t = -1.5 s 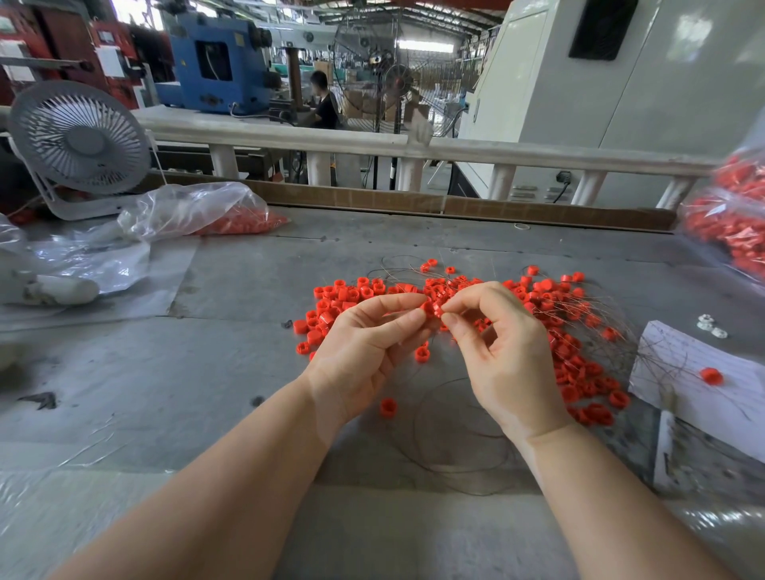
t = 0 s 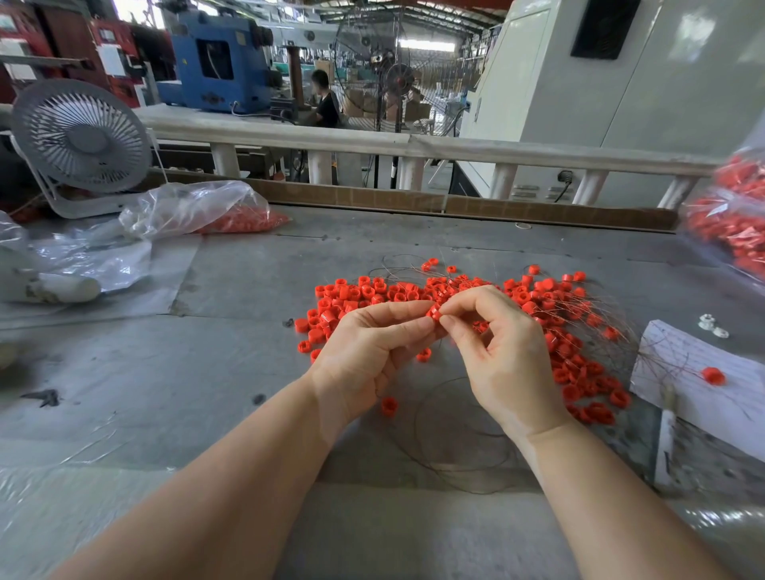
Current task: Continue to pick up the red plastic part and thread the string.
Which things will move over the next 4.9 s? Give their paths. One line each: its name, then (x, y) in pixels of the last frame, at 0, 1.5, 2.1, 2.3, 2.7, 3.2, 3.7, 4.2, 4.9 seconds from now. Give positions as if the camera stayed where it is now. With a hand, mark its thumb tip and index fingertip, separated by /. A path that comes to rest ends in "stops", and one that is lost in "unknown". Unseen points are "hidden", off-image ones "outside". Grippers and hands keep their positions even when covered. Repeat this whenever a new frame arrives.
left hand: (430, 327)/(438, 309) (432, 323)/(433, 304) (432, 324)/(435, 308) (433, 323)/(436, 309) (430, 321)/(438, 309) (432, 322)/(439, 310) (433, 323)/(438, 316) (427, 316)/(447, 314) (435, 319)/(452, 320)

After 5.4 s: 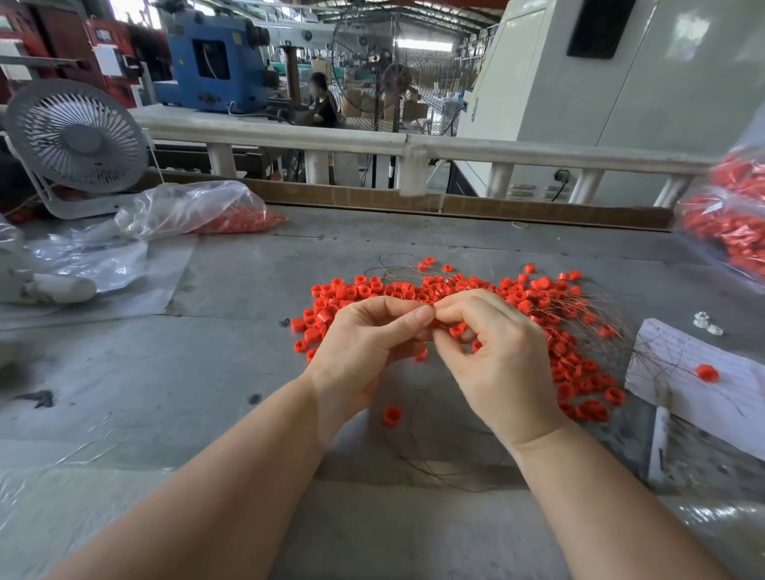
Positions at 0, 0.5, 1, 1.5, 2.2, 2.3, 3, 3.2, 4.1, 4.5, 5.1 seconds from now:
small red plastic cap: (435, 318) (431, 313) (432, 307) (433, 303) (432, 302) (431, 303) (433, 302) (433, 304) (423, 305) (420, 306) (431, 307)
thin brown wire string: hidden (446, 306) hidden hidden hidden hidden hidden hidden (436, 307) (434, 305) (423, 302)
left hand: (432, 316)/(435, 320) (427, 319)/(435, 301) (427, 315)/(443, 299) (426, 317)/(437, 291) (432, 314)/(437, 287) (426, 313)/(438, 287) (433, 316)/(433, 292) (438, 318)/(432, 293) (422, 308)/(429, 292) (419, 306)/(418, 294) (425, 307)/(409, 302)
right hand: (438, 320)/(438, 322) (456, 315)/(440, 294) (426, 311)/(435, 299) (432, 309)/(431, 292) (426, 308)/(433, 290) (425, 309)/(435, 290) (429, 307)/(435, 285) (432, 309)/(436, 286) (431, 311)/(432, 291) (431, 309)/(431, 296) (421, 315)/(429, 299)

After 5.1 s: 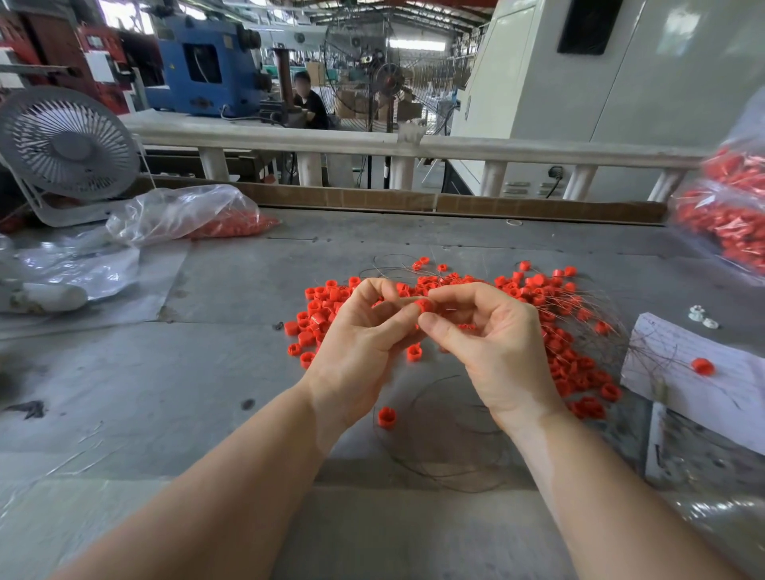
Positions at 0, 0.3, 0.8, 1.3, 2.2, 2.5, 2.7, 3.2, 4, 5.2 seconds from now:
thin brown wire string: (416, 301) (413, 301) (414, 302) (415, 301) (417, 305) (412, 303) (417, 303) (433, 306) (424, 310) hidden
left hand: (418, 307)/(401, 303) (426, 316)/(405, 304) (425, 318)/(405, 308) (424, 319)/(409, 304) (431, 326)/(410, 313) (425, 316)/(406, 309) (408, 302)/(397, 298) (425, 314)/(401, 304) (415, 311)/(392, 305) (410, 314)/(423, 303)
right hand: (414, 315)/(422, 299) (411, 310)/(423, 294) (421, 308)/(426, 294) (432, 308)/(422, 292) (429, 319)/(421, 306) (459, 287)/(424, 300) (460, 288)/(424, 301) (440, 302)/(427, 312) (413, 326)/(412, 300) (420, 315)/(418, 299)

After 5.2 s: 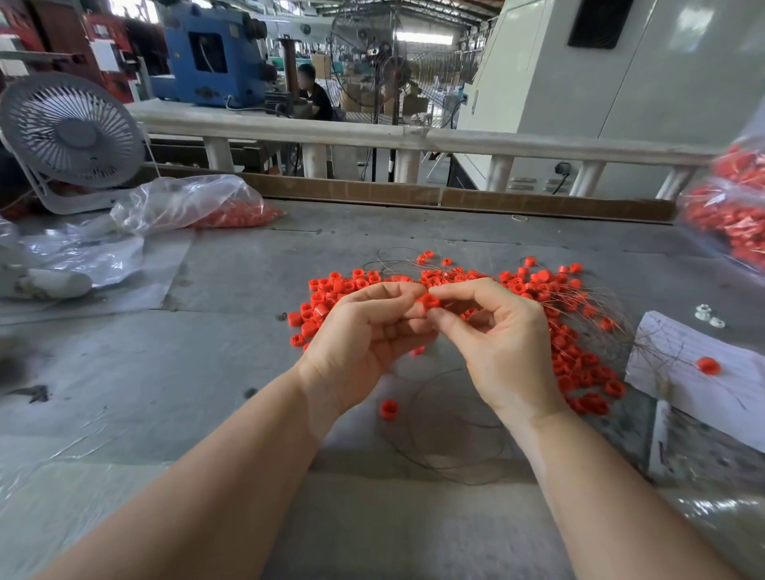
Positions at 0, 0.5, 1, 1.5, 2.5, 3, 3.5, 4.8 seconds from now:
small red plastic cap: (429, 300) (432, 292) (432, 292) (433, 292) (431, 292) (429, 295) (427, 298) (439, 315)
left hand: (415, 306)/(428, 296) (424, 307)/(433, 292) (426, 305)/(432, 289) (427, 306)/(430, 288) (428, 306)/(438, 288) (428, 308)/(438, 288) (426, 311)/(437, 295) (416, 304)/(443, 312)
right hand: (424, 308)/(423, 292) (429, 298)/(434, 286) (431, 300)/(435, 291) (432, 300)/(432, 293) (436, 296)/(431, 294) (436, 298)/(430, 287) (435, 300)/(423, 290) (433, 313)/(444, 322)

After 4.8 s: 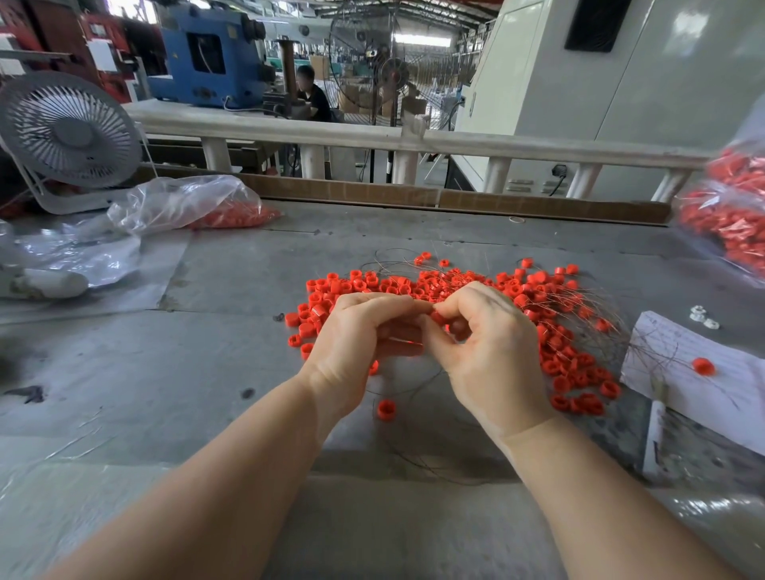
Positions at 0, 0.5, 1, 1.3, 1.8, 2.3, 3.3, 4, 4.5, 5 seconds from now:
small red plastic cap: (436, 316) (433, 310) (432, 305) (420, 293) (418, 294) (426, 304) (424, 306) (418, 302) stops
thin brown wire string: hidden hidden hidden (440, 293) (437, 297) (433, 307) (437, 304) (446, 302) (454, 306) (458, 297)
left hand: (413, 305)/(440, 313) (430, 303)/(435, 312) (424, 312)/(431, 298) (417, 301)/(429, 283) (415, 296)/(430, 285) (422, 308)/(428, 296) (421, 314)/(431, 299) (415, 310)/(424, 294) (411, 304)/(422, 291) (409, 307)/(420, 295)
right hand: (430, 314)/(441, 323) (420, 315)/(430, 286) (435, 314)/(436, 266) (447, 300)/(442, 289) (446, 300)/(437, 293) (432, 306)/(423, 293) (437, 303)/(439, 313) (452, 298)/(452, 306) (466, 302)/(466, 313) (471, 288)/(456, 290)

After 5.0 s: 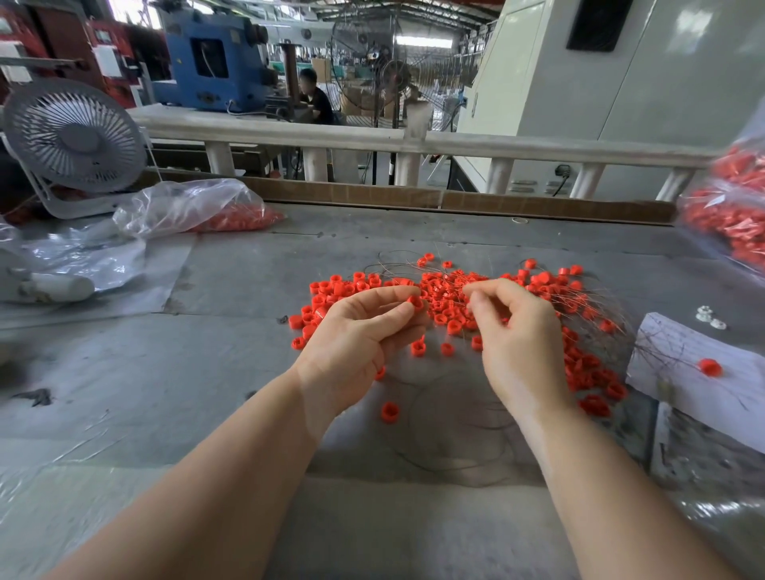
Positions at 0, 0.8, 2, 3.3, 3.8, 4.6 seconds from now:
thin brown wire string: (459, 297) (440, 306) (435, 309) (436, 308) stops
right hand: (472, 288)/(457, 290) (441, 304)/(436, 302) (438, 311)/(431, 316) (439, 311)/(433, 310) (443, 301)/(435, 297) (437, 301)/(431, 302)

